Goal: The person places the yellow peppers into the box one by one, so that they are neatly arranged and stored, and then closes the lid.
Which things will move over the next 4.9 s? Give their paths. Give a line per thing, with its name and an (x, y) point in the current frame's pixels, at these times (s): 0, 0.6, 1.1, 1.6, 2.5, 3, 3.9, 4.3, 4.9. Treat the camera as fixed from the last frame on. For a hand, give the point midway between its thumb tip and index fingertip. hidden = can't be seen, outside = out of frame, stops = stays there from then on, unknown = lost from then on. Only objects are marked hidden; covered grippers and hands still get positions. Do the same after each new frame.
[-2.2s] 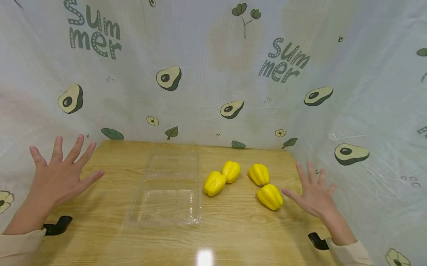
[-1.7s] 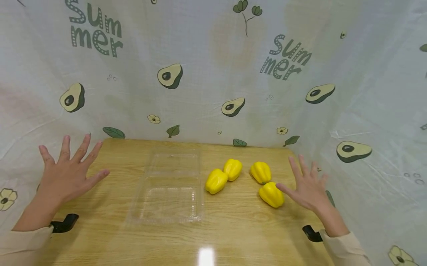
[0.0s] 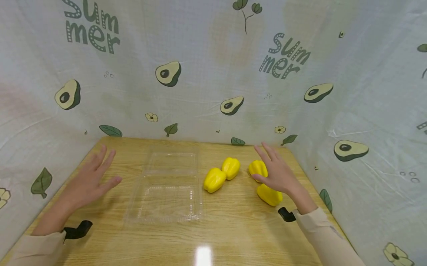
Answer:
left hand: (114, 166) (123, 170) (130, 175) (134, 181) (134, 187) (134, 191) (135, 191) (134, 197) (134, 197)
right hand: (256, 162) (244, 164) (236, 165) (225, 169) (214, 177) (213, 181) (213, 182) (215, 182) (213, 172)

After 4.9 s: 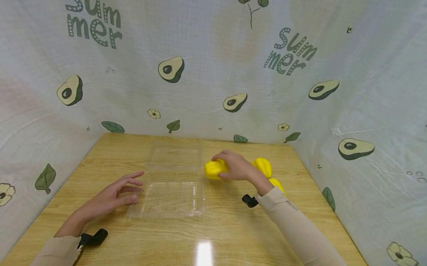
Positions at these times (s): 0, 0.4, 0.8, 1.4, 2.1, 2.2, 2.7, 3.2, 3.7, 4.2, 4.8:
yellow bell pepper: (216, 169) (206, 167) (197, 166) (183, 168) (172, 174) (170, 176) (164, 178) (159, 181) stops
right hand: (216, 169) (205, 167) (195, 166) (181, 168) (169, 175) (167, 176) (160, 178) (155, 180) stops

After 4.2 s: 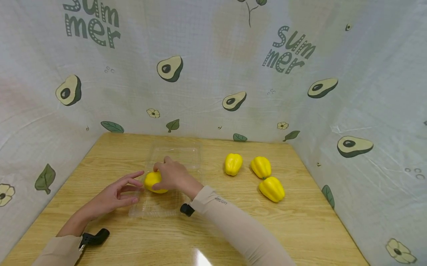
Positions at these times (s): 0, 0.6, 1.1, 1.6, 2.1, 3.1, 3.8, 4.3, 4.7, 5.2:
right hand: (151, 182) (153, 179) (175, 172) (201, 166) (226, 166) (233, 165) stops

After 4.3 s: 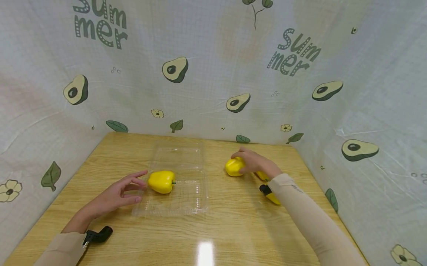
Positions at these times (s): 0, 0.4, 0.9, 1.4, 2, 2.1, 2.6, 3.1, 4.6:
yellow bell pepper: (235, 167) (235, 168) (235, 167) (230, 166) (214, 169) (211, 170) (195, 178) (182, 187) (162, 198)
right hand: (237, 167) (238, 167) (237, 166) (231, 166) (215, 169) (211, 170) (195, 178) (182, 188) (161, 198)

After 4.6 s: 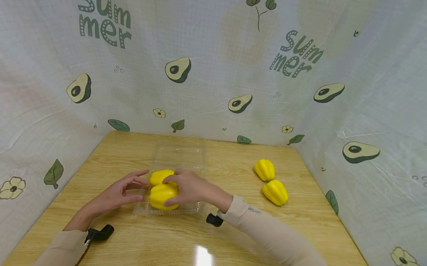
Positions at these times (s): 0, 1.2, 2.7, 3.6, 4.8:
right hand: (162, 197) (159, 201) (156, 201) (173, 193) (256, 187)

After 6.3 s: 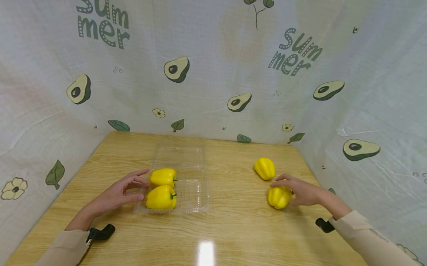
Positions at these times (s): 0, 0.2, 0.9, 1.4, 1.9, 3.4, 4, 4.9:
yellow bell pepper: (279, 196) (278, 196) (275, 196) (263, 188) (242, 178) (201, 172) (190, 177) (188, 179)
right hand: (284, 196) (281, 197) (279, 197) (267, 189) (244, 179) (200, 173) (189, 178) (187, 180)

